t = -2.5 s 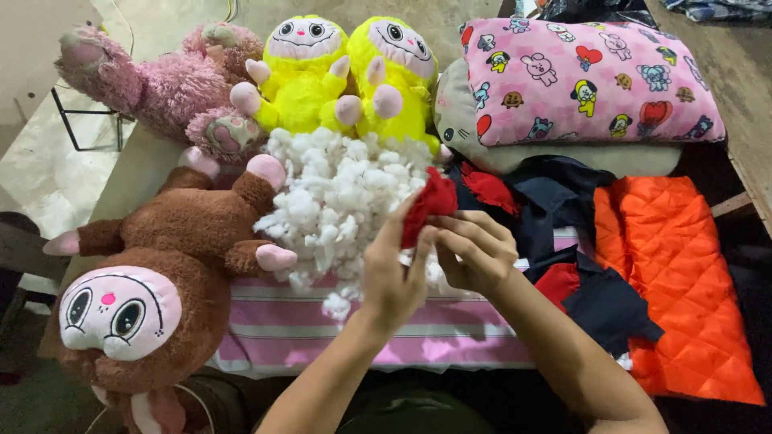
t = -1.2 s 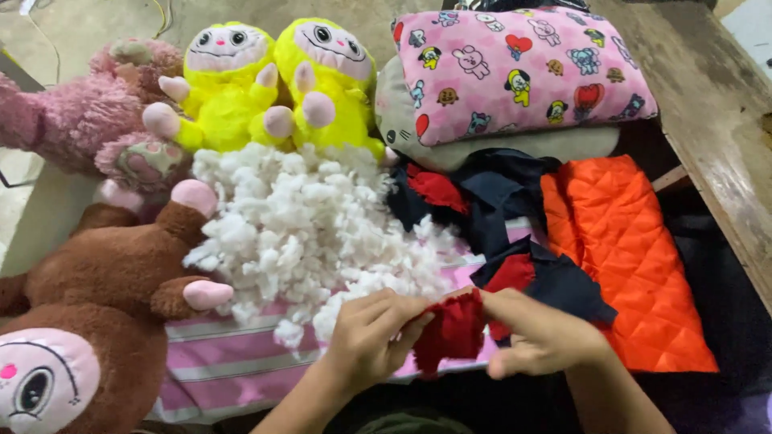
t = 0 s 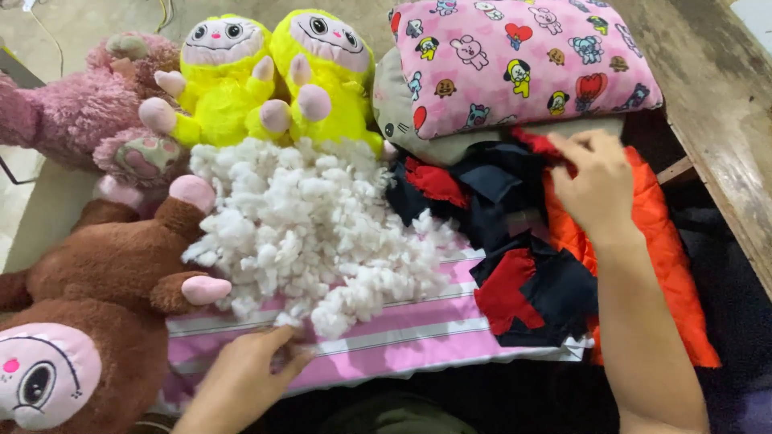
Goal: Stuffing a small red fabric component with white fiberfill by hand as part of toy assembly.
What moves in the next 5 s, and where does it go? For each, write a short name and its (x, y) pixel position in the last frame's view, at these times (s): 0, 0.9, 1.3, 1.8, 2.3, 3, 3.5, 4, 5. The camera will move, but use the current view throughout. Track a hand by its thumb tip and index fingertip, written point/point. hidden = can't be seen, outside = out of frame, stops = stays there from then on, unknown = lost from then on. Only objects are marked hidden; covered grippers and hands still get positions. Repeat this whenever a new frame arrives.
red fabric piece: (507, 291) (511, 279) (498, 277) (499, 278) (528, 274) (340, 267) (278, 186) (297, 206) (322, 224)
left hand: (313, 356)/(293, 359) (342, 349)/(341, 352) (307, 336)/(309, 339) (289, 329)/(292, 325) (273, 317)/(273, 319) (351, 228)/(358, 214) (285, 149)/(280, 135) (298, 171)/(299, 164) (338, 191)/(333, 187)
right hand: (562, 167)/(551, 136) (481, 308)/(510, 261) (484, 306)/(492, 277) (502, 294)/(499, 276) (561, 277)/(556, 268) (390, 268)/(402, 221) (272, 357)/(255, 327) (307, 336)/(301, 306) (353, 206)/(359, 204)

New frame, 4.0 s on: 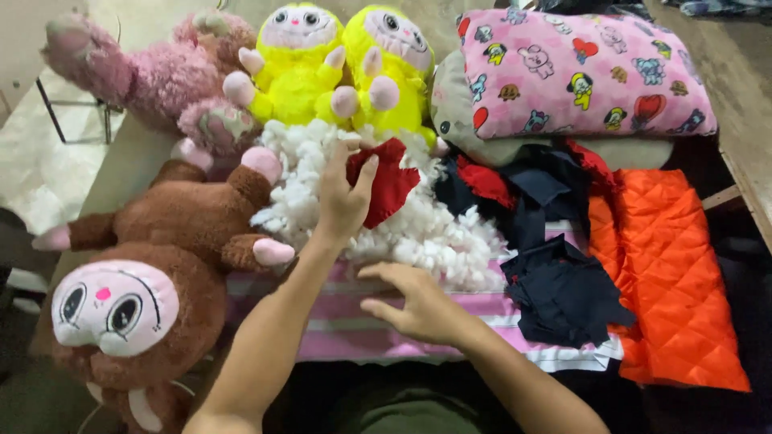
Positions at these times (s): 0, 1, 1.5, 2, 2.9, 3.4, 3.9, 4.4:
red fabric piece: (385, 181) (398, 199) (415, 208) (430, 185) (430, 180) stops
left hand: (369, 154)/(370, 148) (404, 177)/(400, 173) (417, 191)/(419, 189) (407, 190)/(412, 185) (416, 187)/(416, 187) (418, 197)/(417, 198) (413, 195)/(412, 198) (419, 205)/(416, 206)
right hand: (362, 307)/(358, 279) (409, 194)/(415, 193) (414, 208)/(419, 180) (454, 175)/(455, 174) (434, 192)/(436, 186) (417, 202)/(419, 196) (434, 194)/(425, 194) (430, 199)/(429, 191)

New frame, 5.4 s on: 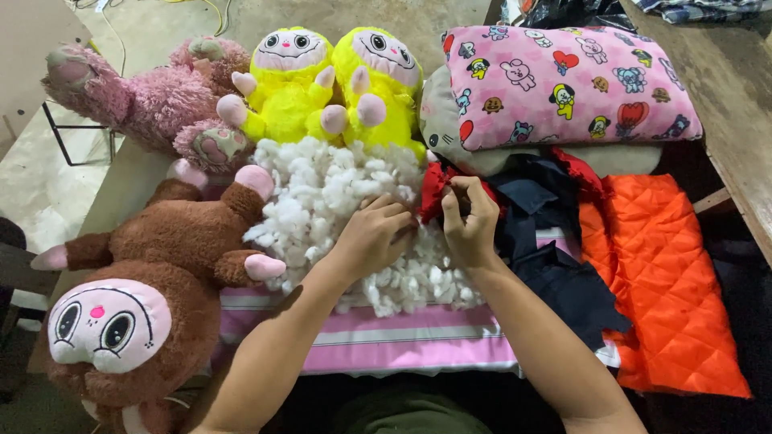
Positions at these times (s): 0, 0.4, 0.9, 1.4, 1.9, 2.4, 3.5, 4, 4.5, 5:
red fabric piece: (432, 192) (431, 193) (433, 189) (430, 191) (430, 191) (427, 198) (424, 195) (423, 197) stops
tuft of white fiberfill: hidden hidden (406, 216) (407, 204) (412, 205) (415, 198) (414, 194) (412, 198) hidden hidden
left hand: (408, 234)/(407, 228) (425, 248)/(414, 235) (403, 222)/(394, 224) (411, 211)/(398, 216) (413, 209)/(397, 221) (407, 211)/(390, 216) (399, 196)/(422, 193) (381, 197)/(416, 189) (378, 183)/(388, 165) (394, 215)/(384, 190)
right hand: (450, 190)/(449, 188) (450, 192)/(446, 190) (451, 193)/(448, 193) (450, 195)/(445, 195) (441, 197)/(438, 198) (439, 204)/(439, 205) (434, 199)/(434, 198) (433, 200)/(433, 200) (430, 202)/(429, 203) (414, 211)/(412, 206)

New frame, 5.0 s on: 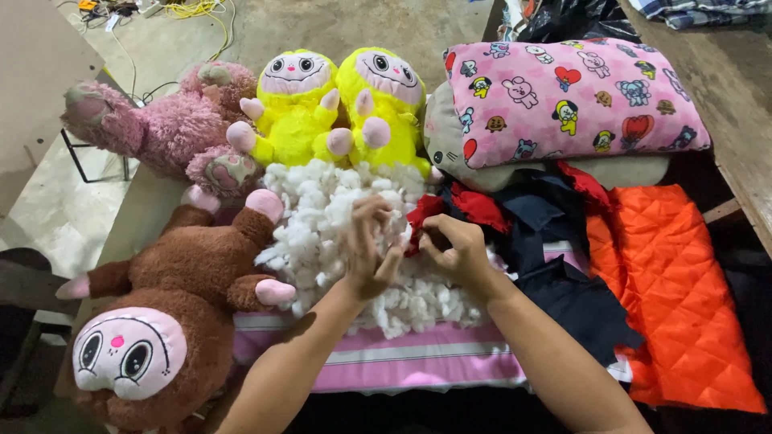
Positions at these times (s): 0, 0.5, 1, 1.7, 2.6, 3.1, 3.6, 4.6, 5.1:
left hand: (400, 236)/(391, 213) (401, 221)/(427, 228) (418, 235)/(429, 218) (421, 229)/(418, 229) (413, 228)/(413, 227) (415, 230)/(427, 226) (417, 230)/(421, 229) (417, 231)/(418, 228) (422, 232)/(426, 228)

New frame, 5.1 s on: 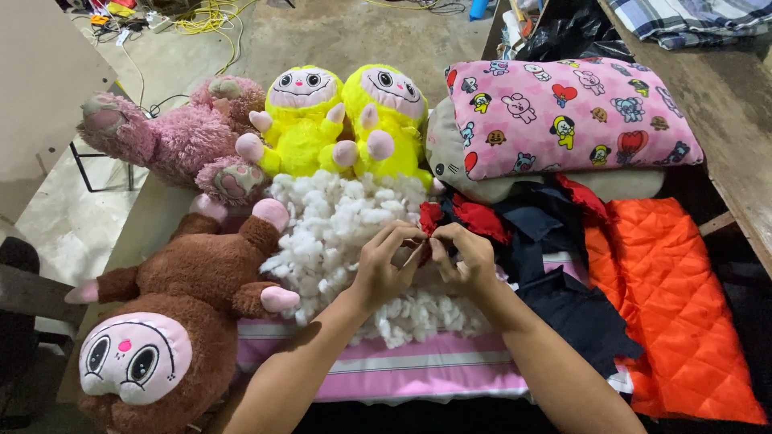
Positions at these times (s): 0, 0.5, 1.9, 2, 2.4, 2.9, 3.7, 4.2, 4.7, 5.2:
red fabric piece: (429, 221) (426, 223) (423, 225) (431, 225) (427, 245) (410, 250) (421, 241) (422, 245) (417, 243) (407, 232)
left hand: (423, 242)/(427, 237) (419, 241)/(421, 240) (420, 238)/(420, 234) (418, 238)/(413, 223) (424, 244)/(417, 220) (402, 232)/(407, 234) (438, 259)/(434, 234) (423, 241)/(428, 226) (423, 239)/(418, 232) (403, 224)/(402, 225)
right hand: (432, 236)/(429, 239) (432, 237)/(427, 241) (437, 237)/(431, 240) (442, 242)/(434, 246) (442, 247)/(441, 252) (419, 248)/(426, 259) (428, 249)/(426, 258) (439, 242)/(434, 246) (439, 247)/(432, 238) (456, 231)/(461, 199)

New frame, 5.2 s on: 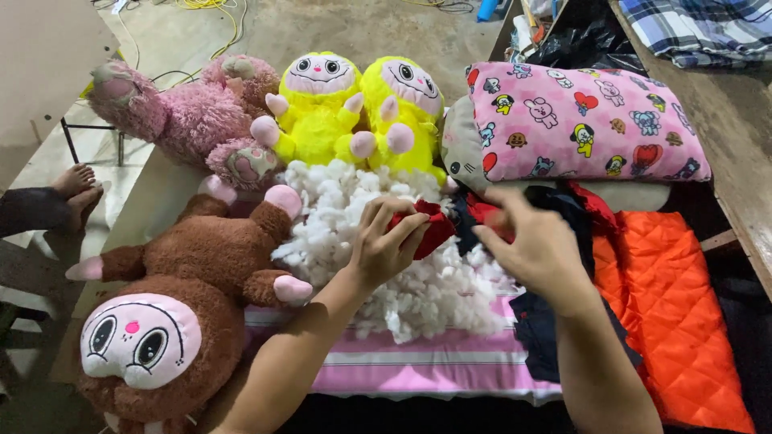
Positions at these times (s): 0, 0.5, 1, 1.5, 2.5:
left hand: (424, 220)/(424, 221) (407, 222)/(422, 219) (421, 215)/(429, 213) (423, 212)/(427, 211) (433, 218)/(434, 218)
right hand: (478, 230)/(483, 198) (460, 215)/(452, 208) (442, 220)/(439, 200) (451, 213)/(450, 206) (444, 225)/(445, 226)

